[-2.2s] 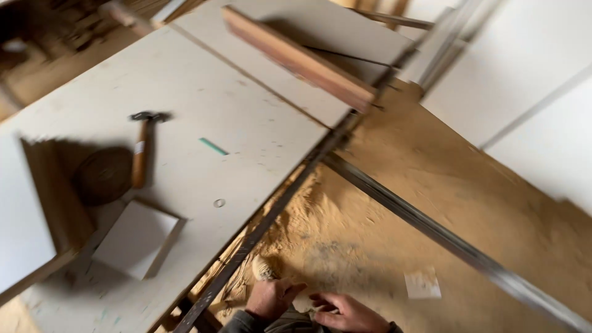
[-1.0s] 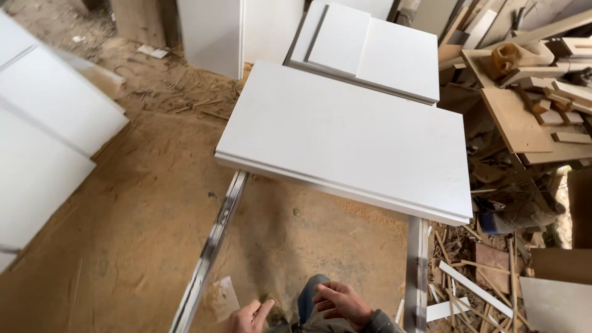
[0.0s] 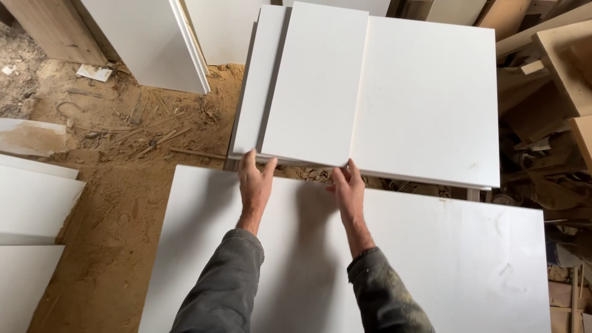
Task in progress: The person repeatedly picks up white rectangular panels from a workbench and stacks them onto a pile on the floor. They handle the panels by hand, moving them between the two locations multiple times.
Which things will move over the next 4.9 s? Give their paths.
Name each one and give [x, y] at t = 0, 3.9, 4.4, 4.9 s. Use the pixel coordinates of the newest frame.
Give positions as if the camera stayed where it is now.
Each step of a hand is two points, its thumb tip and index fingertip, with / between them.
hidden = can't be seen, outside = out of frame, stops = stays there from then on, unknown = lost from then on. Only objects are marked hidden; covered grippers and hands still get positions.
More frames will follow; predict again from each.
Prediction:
narrow white rectangular panel: [316, 83] outside outside outside
left hand: [274, 158]/[255, 149] outside outside outside

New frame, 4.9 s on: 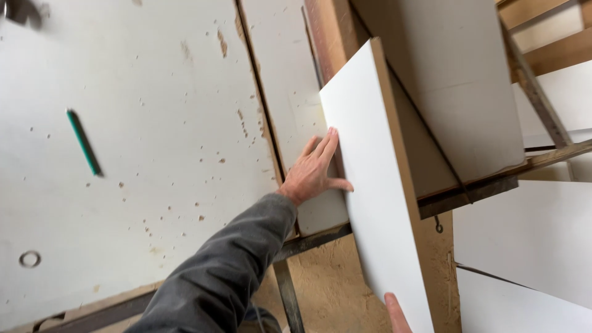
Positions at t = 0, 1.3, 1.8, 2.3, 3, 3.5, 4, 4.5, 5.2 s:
narrow white rectangular panel: [376, 185] [378, 147] [368, 120] [362, 110] [359, 100] [360, 96] [363, 94] [362, 85] [361, 78]
left hand: [353, 194]/[333, 129] [347, 174]/[329, 106] [346, 172]/[330, 104] [342, 166]/[324, 95] [338, 155]/[321, 84] [337, 147]/[321, 76] [333, 128]/[318, 58] [330, 109]/[319, 49] [330, 100]/[317, 45]
right hand: [390, 313]/[410, 295] [381, 262]/[397, 245] [380, 246]/[380, 232] [365, 208]/[369, 198] [356, 171]/[364, 165] [352, 143]/[360, 138] [349, 119]/[358, 111] [346, 98]/[355, 89] [344, 87]/[355, 78]

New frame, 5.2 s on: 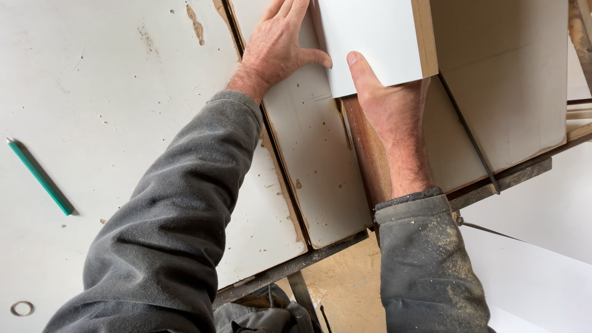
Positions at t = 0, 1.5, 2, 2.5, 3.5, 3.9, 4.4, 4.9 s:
narrow white rectangular panel: [375, 39] [358, 250] outside [433, 295] [389, 149] [384, 141] [381, 134] [378, 131]
left hand: [331, 67]/outside [358, 285]/[455, 147] outside [363, 257]/[364, 228] [356, 187]/[340, 101] [352, 183]/[338, 96] [350, 179]/[336, 93] [349, 176]/[334, 90]
right hand: [351, 58]/[367, 43] outside unknown

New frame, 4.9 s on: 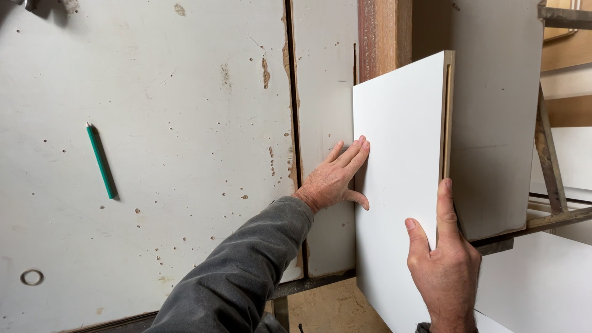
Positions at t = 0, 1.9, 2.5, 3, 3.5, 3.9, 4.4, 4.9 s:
narrow white rectangular panel: [401, 183] [390, 161] [399, 143] [397, 131] [400, 115] [401, 103] [402, 92] [403, 65]
left hand: [364, 214]/[367, 143] [366, 184]/[363, 109] [364, 165]/[363, 84] [360, 163]/[361, 84] [360, 160]/[362, 81] [361, 160]/[363, 80] [363, 152]/[366, 72] [366, 132]/[359, 50]
right hand: [409, 224]/[450, 181] [382, 326]/[383, 315] [386, 253]/[388, 244] [385, 213]/[392, 205] [388, 180]/[396, 171] [388, 158]/[399, 149] [390, 136]/[401, 127] [391, 112]/[401, 103]

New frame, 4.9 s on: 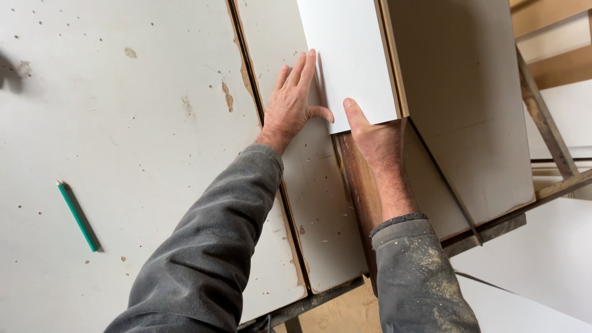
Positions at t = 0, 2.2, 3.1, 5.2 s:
narrow white rectangular panel: [352, 56] outside outside hidden
left hand: [334, 127]/[310, 50] outside outside outside
right hand: [348, 104]/[357, 93] outside outside unknown

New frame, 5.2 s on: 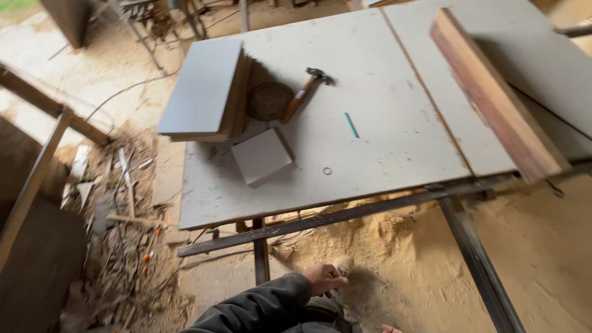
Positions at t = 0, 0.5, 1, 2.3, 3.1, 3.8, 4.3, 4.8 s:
left hand: [344, 281]/[336, 284] outside outside outside outside outside outside outside

